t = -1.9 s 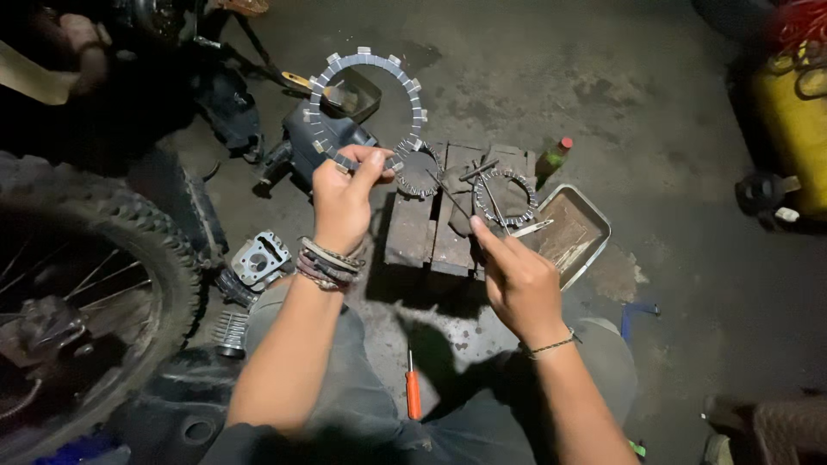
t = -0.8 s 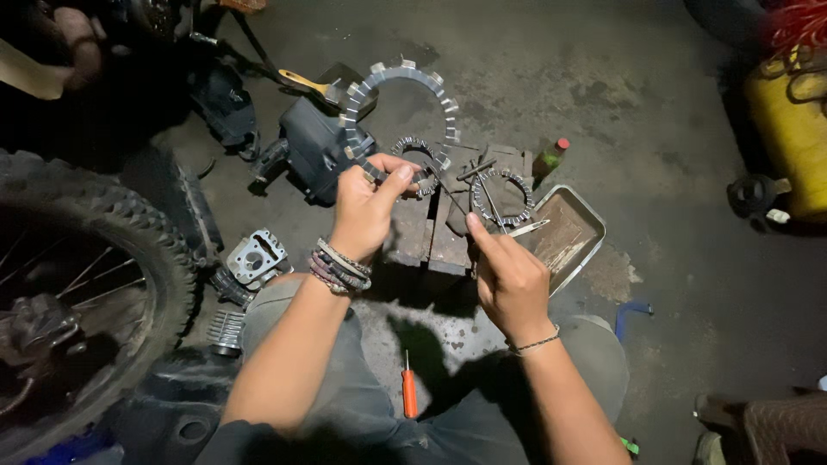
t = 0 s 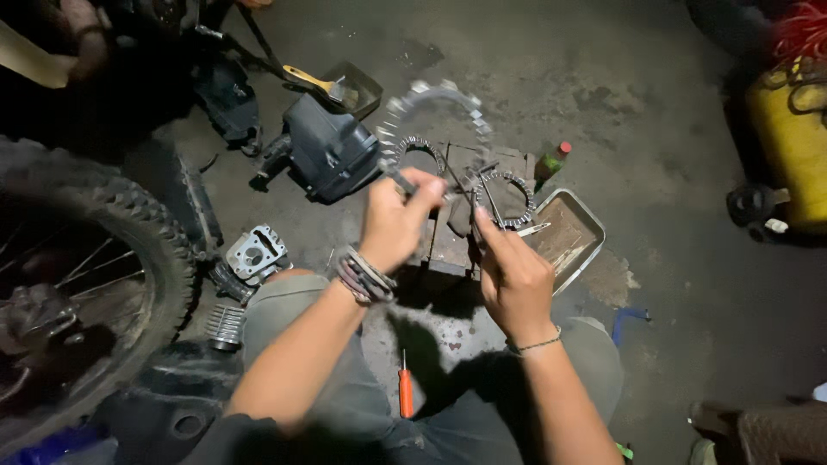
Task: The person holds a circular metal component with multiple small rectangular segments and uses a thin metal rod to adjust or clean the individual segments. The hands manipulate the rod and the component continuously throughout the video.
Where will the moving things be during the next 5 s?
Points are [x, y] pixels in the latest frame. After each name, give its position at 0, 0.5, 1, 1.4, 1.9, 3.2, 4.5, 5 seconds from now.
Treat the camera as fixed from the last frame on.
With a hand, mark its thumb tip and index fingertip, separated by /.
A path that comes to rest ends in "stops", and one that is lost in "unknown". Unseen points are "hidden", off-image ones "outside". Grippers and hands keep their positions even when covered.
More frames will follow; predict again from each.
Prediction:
clutch friction plate with outer tabs: [434, 142] [444, 152] [385, 114] [398, 121] [431, 142] [378, 107] [416, 130] [422, 133]
left hand: [440, 186]/[444, 188] [447, 193]/[452, 194] [397, 155]/[404, 153] [409, 161]/[415, 160] [436, 186]/[440, 187] [388, 151]/[397, 150] [423, 174]/[431, 175] [431, 174]/[436, 179]

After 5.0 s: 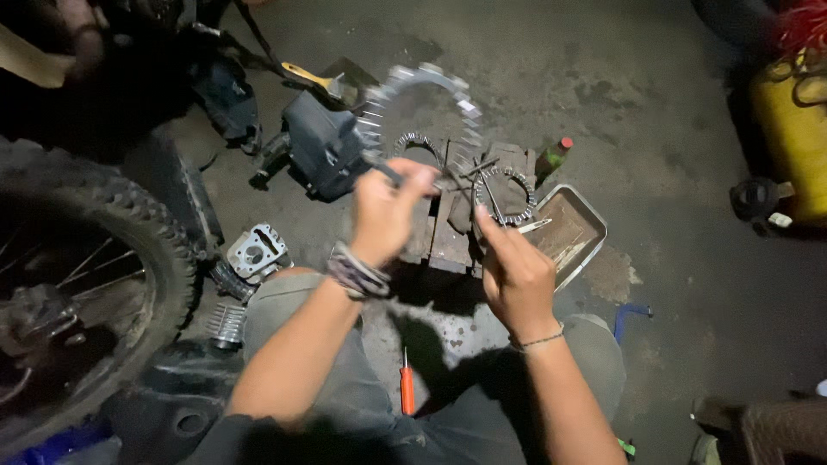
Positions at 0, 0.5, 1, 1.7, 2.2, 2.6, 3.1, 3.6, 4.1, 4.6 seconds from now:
clutch friction plate with outer tabs: [419, 128] [373, 106] [391, 114] [405, 122] [451, 153] [368, 106] [391, 112] [437, 143] [434, 142] [390, 120]
left hand: [428, 170]/[433, 175] [387, 150]/[394, 148] [403, 158]/[411, 157] [415, 166]/[423, 169] [449, 196]/[453, 199] [379, 145]/[389, 146] [402, 155]/[410, 154] [440, 186]/[444, 187] [437, 179]/[441, 182] [407, 157]/[412, 161]

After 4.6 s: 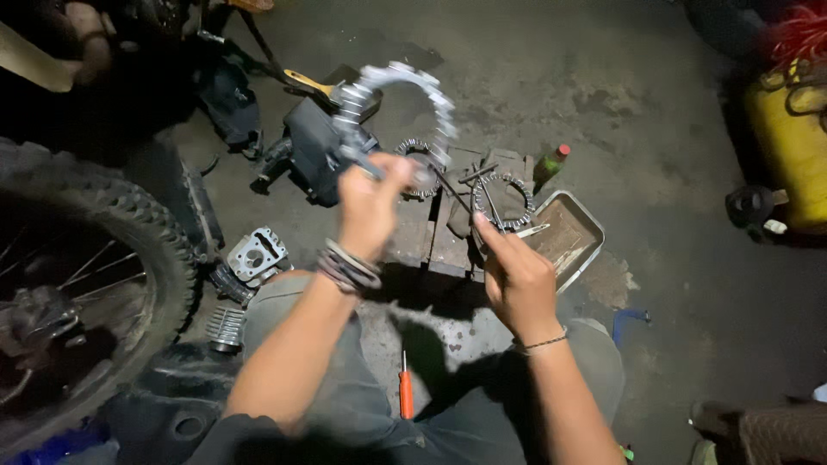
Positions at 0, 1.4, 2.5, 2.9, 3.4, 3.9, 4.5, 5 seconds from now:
clutch friction plate with outer tabs: [395, 125] [415, 130] [348, 99] [393, 114] [400, 120] [438, 140] [401, 117] [393, 113]
left hand: [411, 162]/[416, 166] [422, 170]/[430, 172] [366, 140]/[375, 144] [405, 159]/[413, 159] [409, 162]/[416, 163] [444, 185]/[449, 190] [416, 163]/[421, 166] [403, 157]/[411, 156]

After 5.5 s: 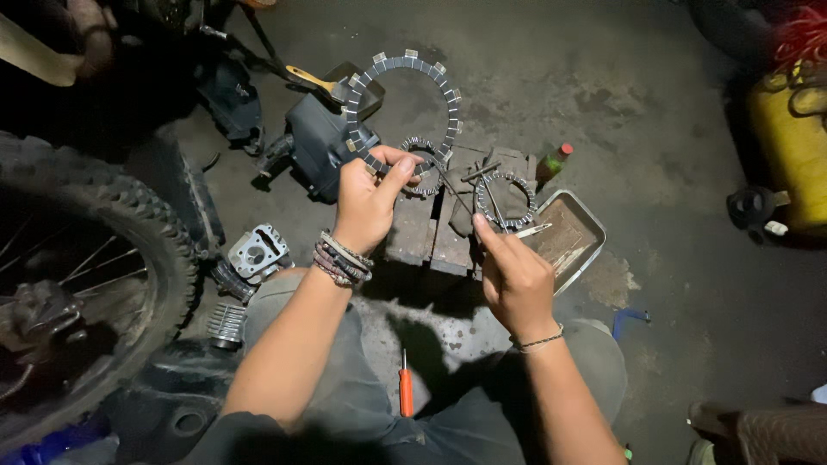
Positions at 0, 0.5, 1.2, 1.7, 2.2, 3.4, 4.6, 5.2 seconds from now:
clutch friction plate with outer tabs: [402, 118] [447, 143] [353, 97] [391, 109] [429, 183] [420, 131] [380, 106] [399, 116]
thin rusty hacksaw blade: [481, 226] [488, 220] [485, 226] [482, 227] [504, 226] [482, 223] stops
left hand: [413, 160]/[420, 159] [450, 186]/[457, 186] [371, 142]/[381, 142] [402, 157]/[412, 155] [441, 187]/[445, 185] [427, 168]/[434, 167] [393, 147]/[401, 147] [408, 157]/[417, 157]
right hand: [497, 254]/[478, 221] [501, 247]/[484, 215] [503, 253]/[484, 225] [494, 251]/[480, 225] [512, 249]/[501, 217] [494, 248]/[478, 217] stops

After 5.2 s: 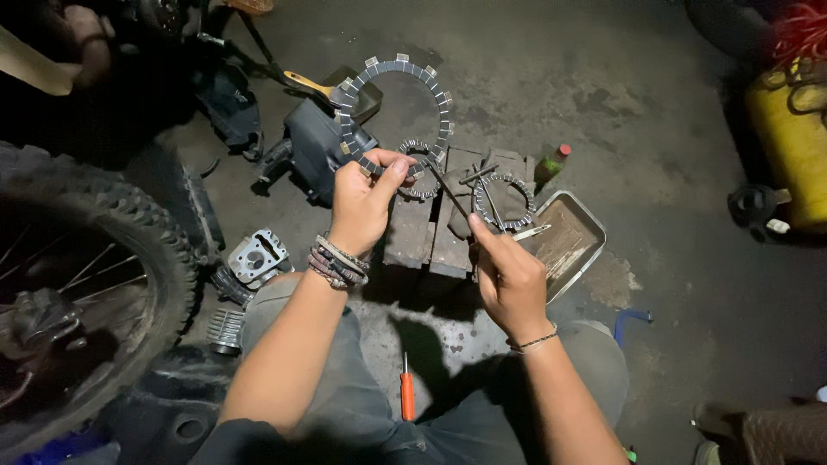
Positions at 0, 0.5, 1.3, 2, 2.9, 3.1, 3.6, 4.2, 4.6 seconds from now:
clutch friction plate with outer tabs: [394, 120] [438, 147] [383, 116] [399, 122] [391, 118] [393, 118] [398, 123] [375, 110] [381, 112]
left hand: [404, 161]/[414, 161] [441, 188]/[447, 191] [394, 157]/[402, 157] [404, 165]/[415, 167] [403, 160]/[411, 160] [404, 162]/[412, 162] [405, 166]/[414, 166] [393, 153]/[402, 155] [393, 156]/[402, 156]

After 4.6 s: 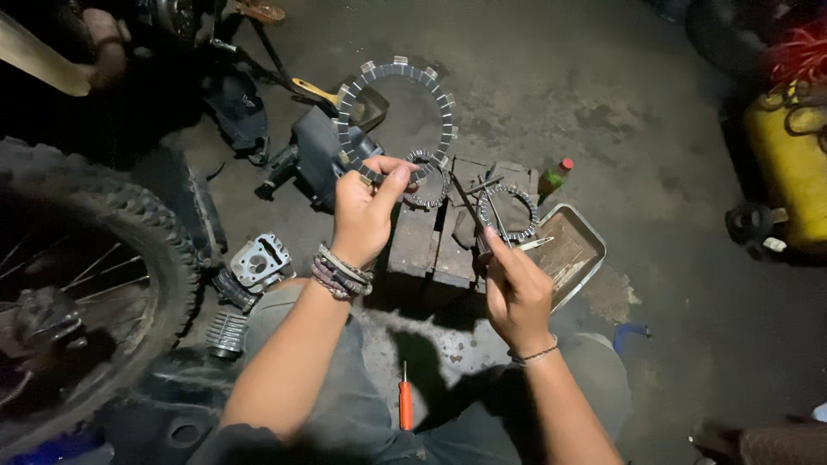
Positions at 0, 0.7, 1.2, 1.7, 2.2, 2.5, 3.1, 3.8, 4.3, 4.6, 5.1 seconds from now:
clutch friction plate with outer tabs: [395, 123] [432, 142] [428, 142] [424, 138] [390, 122] [413, 135] [422, 141] [450, 163] [483, 214] [501, 209] [499, 209]
thin rusty hacksaw blade: [490, 239] [499, 237] [486, 236] [487, 235] [500, 232] [506, 233] [503, 235] [532, 239] [533, 255] [555, 252] [553, 252]
left hand: [406, 166]/[414, 166] [434, 184]/[440, 185] [432, 180]/[431, 182] [432, 178]/[430, 180] [398, 164]/[396, 161] [415, 174]/[415, 169] [422, 179]/[421, 173] [444, 202]/[443, 196] [458, 228]/[465, 221] [381, 155]/[402, 151] [397, 161]/[418, 160]
right hand: [497, 262]/[486, 232] [503, 261]/[497, 229] [495, 260]/[483, 231] [493, 259]/[482, 229] [507, 258]/[496, 227] [508, 260]/[505, 227] [505, 260]/[500, 227] [530, 254]/[549, 218] [514, 243]/[504, 243] [536, 237]/[524, 240] [534, 239]/[523, 241]

